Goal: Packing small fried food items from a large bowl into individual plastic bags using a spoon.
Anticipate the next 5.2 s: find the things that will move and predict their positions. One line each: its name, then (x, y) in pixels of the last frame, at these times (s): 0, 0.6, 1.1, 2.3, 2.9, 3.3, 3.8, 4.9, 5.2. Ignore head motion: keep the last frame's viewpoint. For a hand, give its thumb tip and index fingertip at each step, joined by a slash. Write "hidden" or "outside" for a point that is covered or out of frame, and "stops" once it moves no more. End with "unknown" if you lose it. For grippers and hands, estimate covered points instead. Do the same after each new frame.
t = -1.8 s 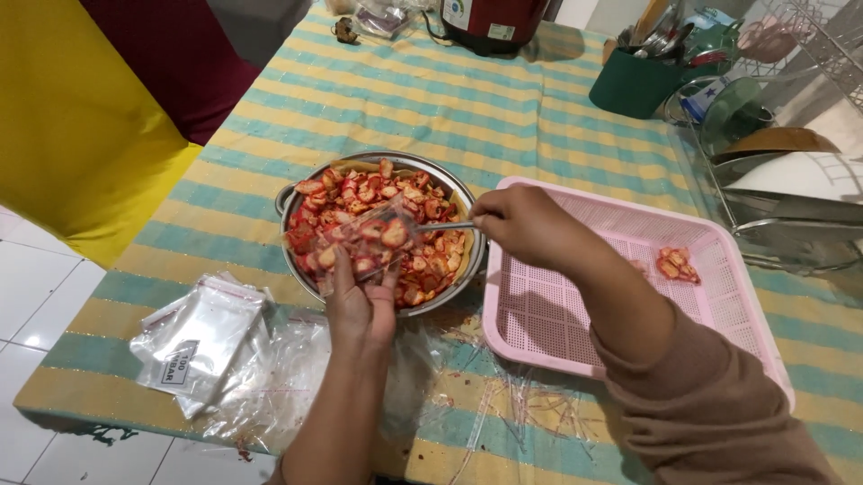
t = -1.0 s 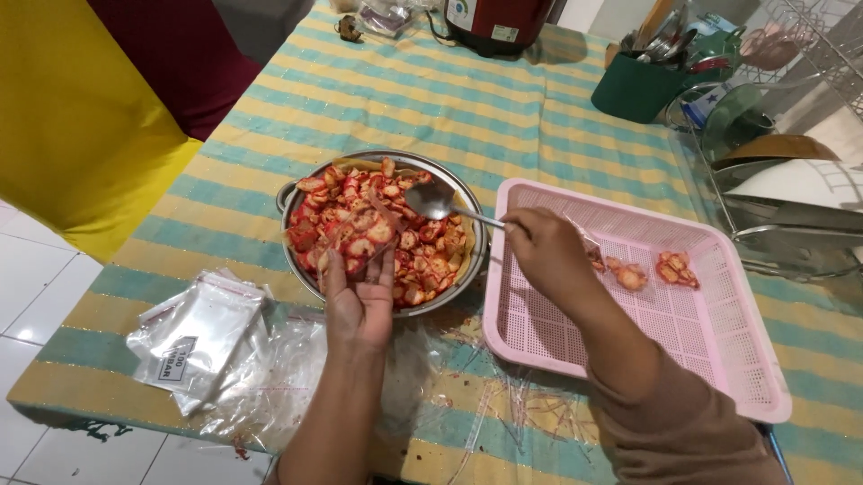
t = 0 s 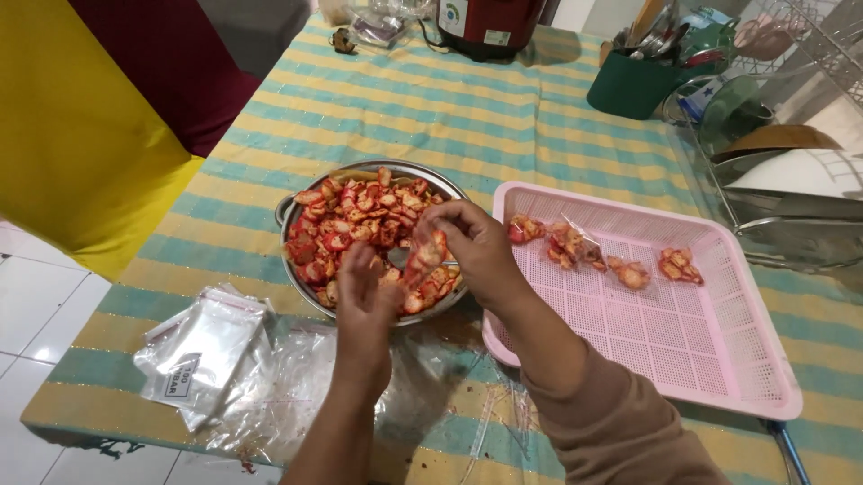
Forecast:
small clear plastic bag of red fried chips: (422, 259) (402, 278) (426, 278) (447, 326) (445, 346) (440, 348) (438, 343) (432, 361) (431, 363)
left hand: (404, 284)/(357, 244) (385, 263)/(379, 256) (429, 284)/(404, 242) (428, 286)/(426, 272) (430, 301)/(435, 286) (429, 304)/(427, 282) (433, 304)/(438, 287) (439, 312)/(436, 293) (442, 322)/(444, 290)
right hand: (437, 221)/(426, 213) (431, 255)/(425, 245) (452, 250)/(444, 250) (447, 271)/(453, 255) (453, 272)/(446, 267) (451, 267)/(443, 260) (442, 277)/(452, 267) (438, 283)/(436, 279) (438, 282)/(435, 278)

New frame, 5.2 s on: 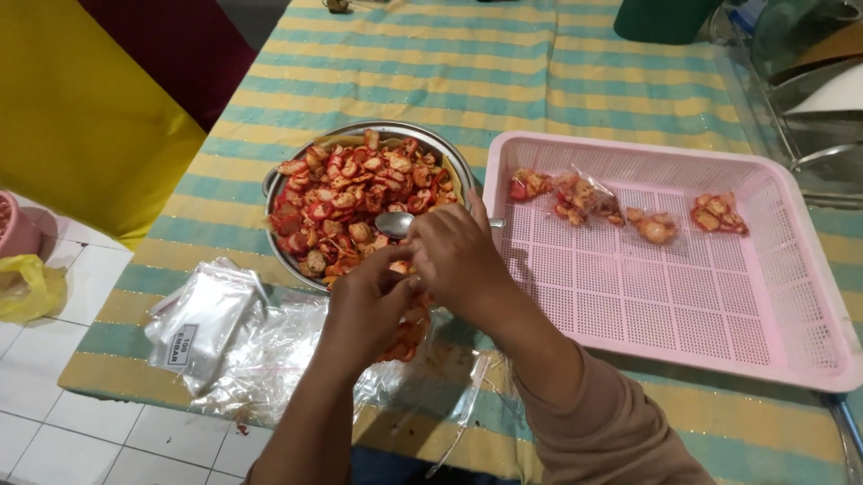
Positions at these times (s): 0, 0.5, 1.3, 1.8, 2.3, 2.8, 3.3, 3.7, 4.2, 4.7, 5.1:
small clear plastic bag of red fried chips: (409, 331) (407, 321) (410, 313) (417, 312) (416, 312) (398, 302) (377, 291) (376, 287) (368, 284) (387, 291) (397, 292)
left hand: (416, 288)/(419, 255) (413, 282)/(414, 258) (416, 290)/(422, 266) (420, 282)/(422, 252) (412, 287)/(420, 249) (389, 276)/(387, 239) (347, 258)/(348, 253) (350, 258)/(351, 252) (341, 257)/(342, 250) (360, 260)/(361, 253) (381, 270)/(372, 261)
right hand: (416, 246)/(413, 242) (399, 250)/(402, 248) (412, 240)/(417, 248) (414, 250)/(414, 247) (422, 246)/(424, 248) (469, 208)/(460, 209) (445, 286)/(437, 291) (434, 300)/(414, 298) (397, 322)/(404, 301) (389, 280)/(384, 255) (400, 270)/(395, 265)

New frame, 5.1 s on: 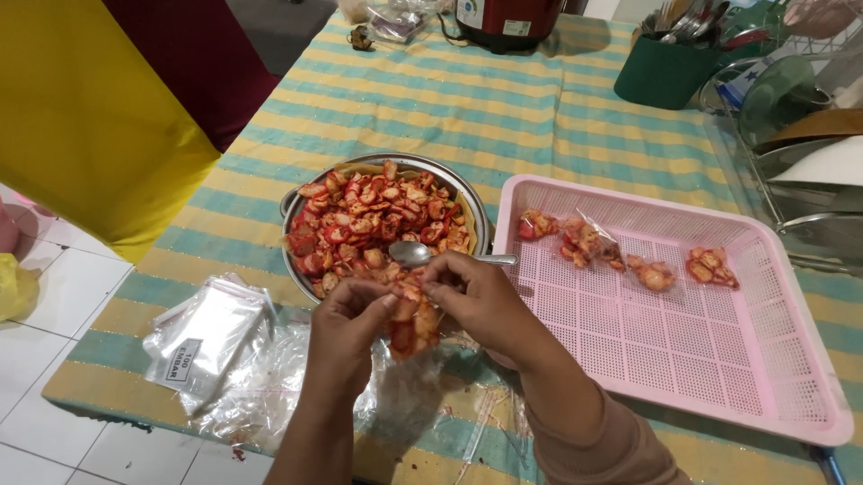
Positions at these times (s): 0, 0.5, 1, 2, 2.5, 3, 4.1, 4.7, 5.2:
small clear plastic bag of red fried chips: (413, 319) (410, 315) (414, 320) (423, 316) (429, 309) (409, 296) stops
left hand: (397, 296)/(387, 286) (390, 304)/(391, 294) (382, 297)/(394, 290) (384, 315)/(392, 315) (419, 322)/(402, 305) (410, 314)/(398, 297) (410, 317)/(401, 292) (403, 320)/(392, 290) (392, 321)/(386, 287)
right hand: (419, 297)/(414, 292) (431, 280)/(428, 282) (439, 288)/(417, 287) (444, 286)/(439, 288) (450, 279)/(442, 284) (418, 298)/(424, 234) (424, 295)/(414, 267) (428, 296)/(417, 261) (433, 293)/(415, 264)

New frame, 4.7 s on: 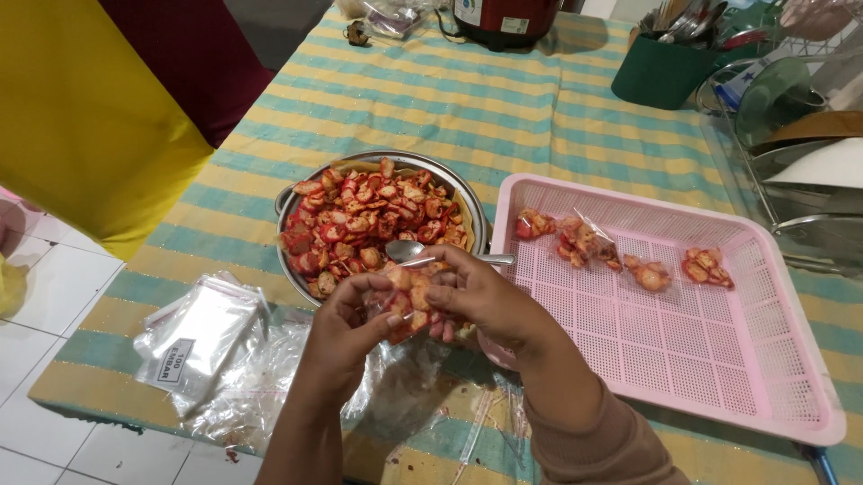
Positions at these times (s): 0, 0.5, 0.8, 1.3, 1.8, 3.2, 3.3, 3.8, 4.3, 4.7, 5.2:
left hand: (401, 320)/(389, 290) (389, 321)/(383, 286) (382, 322)/(380, 285) (372, 314)/(377, 284) (362, 300)/(378, 283) (383, 317)/(382, 283) (382, 315)/(383, 281) (374, 311)/(382, 278) (375, 308)/(381, 277) (375, 308)/(383, 276) (367, 318)/(382, 280)

